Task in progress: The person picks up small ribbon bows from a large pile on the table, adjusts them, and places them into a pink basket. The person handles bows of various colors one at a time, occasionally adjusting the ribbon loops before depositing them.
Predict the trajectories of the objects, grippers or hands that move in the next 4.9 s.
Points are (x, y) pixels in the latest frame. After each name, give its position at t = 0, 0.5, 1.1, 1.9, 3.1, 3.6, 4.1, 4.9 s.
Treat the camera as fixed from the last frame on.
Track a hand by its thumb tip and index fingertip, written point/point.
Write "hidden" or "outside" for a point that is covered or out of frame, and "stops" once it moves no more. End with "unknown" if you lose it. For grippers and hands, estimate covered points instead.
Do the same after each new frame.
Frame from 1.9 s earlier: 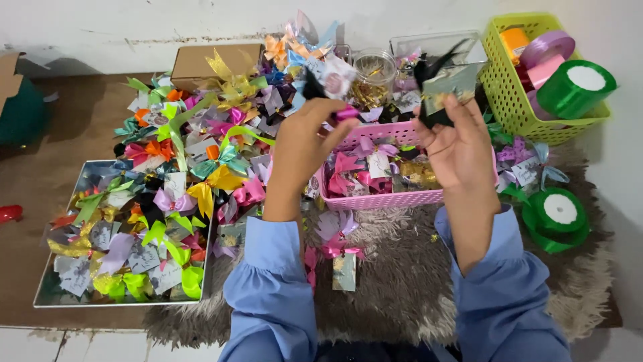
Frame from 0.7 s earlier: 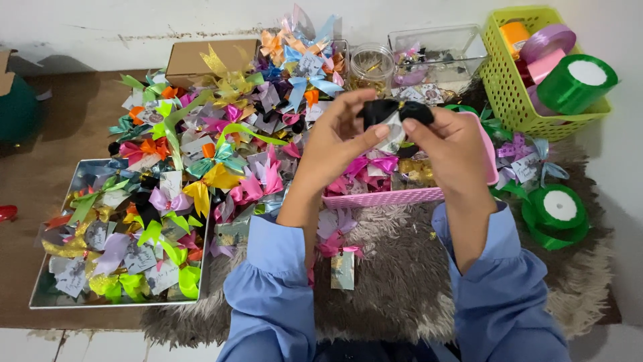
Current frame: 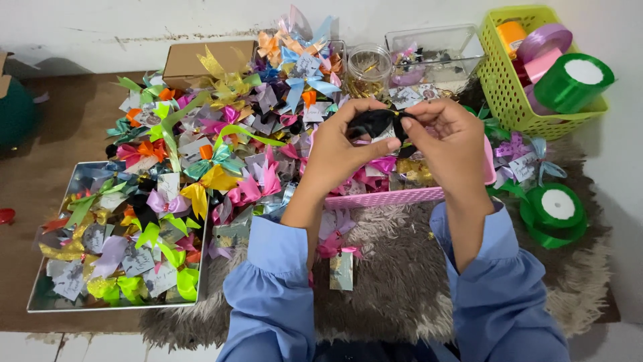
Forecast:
black bow with gray-green tag: (384, 127) (386, 137) (430, 148) (425, 157) hidden hidden hidden hidden
black bow with round-logo tag: hidden hidden hidden hidden (382, 93) (404, 115) (391, 141) (395, 135)
left hand: (396, 144)/(383, 108) (389, 131)/(388, 113) (284, 117)/(279, 106) (316, 133)/(328, 130) (368, 120)/(365, 120) (350, 112)/(361, 100) (382, 143)/(388, 125) (386, 142)/(388, 111)
right hand: (402, 123)/(410, 109) (402, 128)/(404, 118) (442, 137)/(438, 130) (428, 130)/(425, 129) (399, 122)/(388, 116) (410, 126)/(417, 115) (392, 150)/(393, 122) (412, 122)/(409, 118)

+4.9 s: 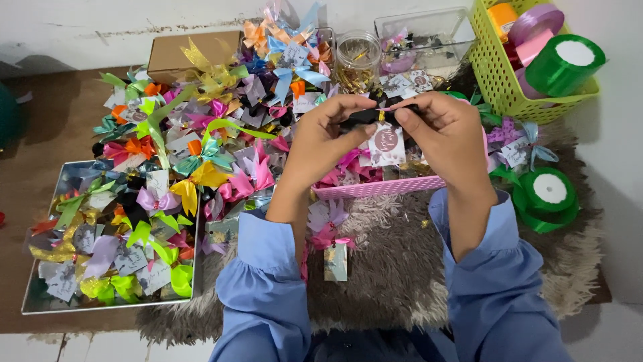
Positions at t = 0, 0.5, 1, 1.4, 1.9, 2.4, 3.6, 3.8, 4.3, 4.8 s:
black bow with round-logo tag: (382, 125) (378, 130) (380, 132) (373, 120) (368, 124) (392, 112) (340, 102) (357, 118) (382, 111) (458, 74)
left hand: (373, 133)/(373, 101) (378, 137)/(382, 111) (376, 129)/(379, 110) (373, 123)/(372, 103) (365, 126)/(363, 118) (354, 115)/(378, 106) (340, 95)/(338, 90) (371, 116)/(353, 113) (370, 132)/(363, 109) (306, 82)/(317, 81)
right hand: (399, 111)/(396, 107) (388, 119)/(388, 118) (382, 129)/(379, 132) (386, 120)/(384, 110) (384, 122)/(382, 119) (401, 105)/(397, 104) (372, 157)/(370, 159) (381, 138)/(384, 122) (386, 123)/(392, 104) (467, 65)/(470, 59)

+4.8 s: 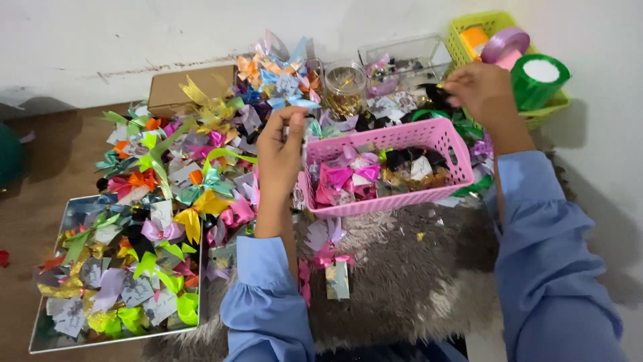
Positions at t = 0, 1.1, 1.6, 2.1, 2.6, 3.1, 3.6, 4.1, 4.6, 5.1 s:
pale lavender bow with tag: (349, 157) hidden (428, 130) (465, 139) (507, 148) stops
gold glitter bow: hidden hidden hidden (263, 141) (376, 116) (356, 134) (358, 142) (361, 146) (422, 120) (406, 170)
left hand: (298, 115)/(308, 113) (272, 122)/(273, 121) (294, 194)/(296, 178) (249, 145)/(255, 142) (356, 149)/(360, 149) (348, 145)/(342, 121) (359, 146)/(354, 131) (347, 139)/(350, 137) (283, 129)/(273, 107) (215, 142)/(214, 135)
right hand: (444, 87)/(446, 82) (333, 202)/(330, 191) (432, 121)/(431, 120) (508, 97)/(521, 94) (373, 134)/(377, 130) (360, 149)/(361, 136) (363, 145)/(366, 131) (369, 151)/(367, 137) (435, 118)/(433, 112) (413, 143)/(409, 139)

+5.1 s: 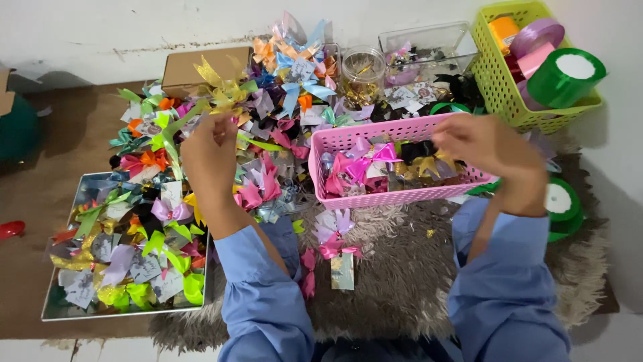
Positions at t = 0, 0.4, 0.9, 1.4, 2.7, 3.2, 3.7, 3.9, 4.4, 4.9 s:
cream paper tag: hidden hidden hidden (325, 119) (395, 156) (539, 149) (517, 174) stops
black bow with round-logo tag: hidden hidden hidden hidden hidden hidden (251, 103) (283, 103) (372, 130) (374, 133)
left hand: (230, 125)/(230, 118) (268, 154)/(264, 141) (265, 158)/(274, 148) (304, 120)/(308, 123) (379, 154)/(386, 155) (215, 115)/(209, 103) (258, 115)/(255, 103) (289, 111)/(266, 98) (362, 138)/(353, 119) (362, 142)/(357, 119)
right hand: (436, 137)/(431, 133) (419, 135)/(412, 134) (436, 130)/(434, 119) (410, 140)/(400, 134) (391, 139)/(395, 147) (543, 122)/(565, 112) (547, 90)/(557, 79) (502, 90)/(502, 80) (376, 137)/(380, 125) (384, 126)/(387, 115)

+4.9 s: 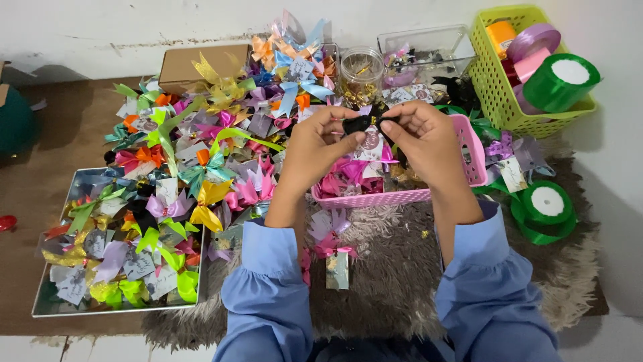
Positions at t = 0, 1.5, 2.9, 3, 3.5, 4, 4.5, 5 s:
black bow with round-logo tag: (373, 131) (345, 157) (349, 174) stops
pink bow with cream tag: hidden hidden (288, 123) (289, 117) (294, 105) (325, 90) (333, 79) (346, 84)
black bow with red tie and round-logo tag: hidden hidden hidden hidden hidden (342, 112) (393, 105) (363, 118)
left hand: (361, 139)/(356, 117) (320, 115)/(317, 95) (302, 132)/(291, 128) (301, 129)/(290, 124) (295, 120)/(290, 121) (324, 112)/(321, 112) (328, 103)/(334, 99) (353, 125)/(340, 102)
right hand: (383, 124)/(386, 113) (364, 150)/(362, 135) (371, 156)/(367, 152) (372, 153)/(368, 150) (372, 152)/(368, 149) (369, 142)/(367, 125) (386, 116)/(396, 121) (366, 162)/(365, 134)

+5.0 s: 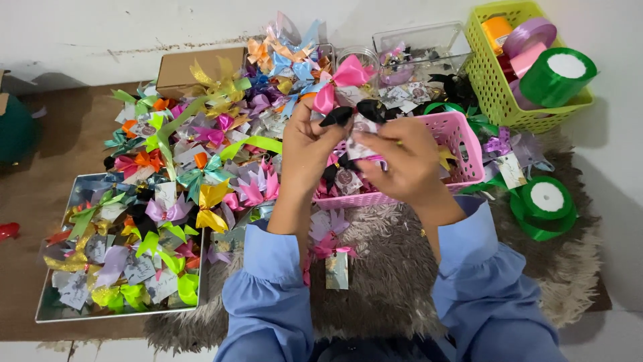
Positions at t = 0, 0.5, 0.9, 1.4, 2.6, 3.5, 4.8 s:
pink bow with cream tag: (339, 84) (356, 88) (358, 96) (361, 89) (369, 111) (373, 145) (387, 177)
black bow with red tie and round-logo tag: (356, 118) (365, 134) (365, 141) (373, 137) hidden hidden hidden
left hand: (347, 125)/(333, 102) (373, 153)/(349, 108) (366, 142)/(350, 107) (371, 155)/(347, 109) (357, 129)/(357, 124) (366, 142)/(360, 121) (248, 115)/(243, 97)
right hand: (359, 162)/(358, 134) (375, 135)/(379, 128) (375, 139)/(375, 137) (386, 128)/(389, 124) (390, 146)/(406, 86) (382, 144)/(383, 115) (366, 154)/(361, 146)

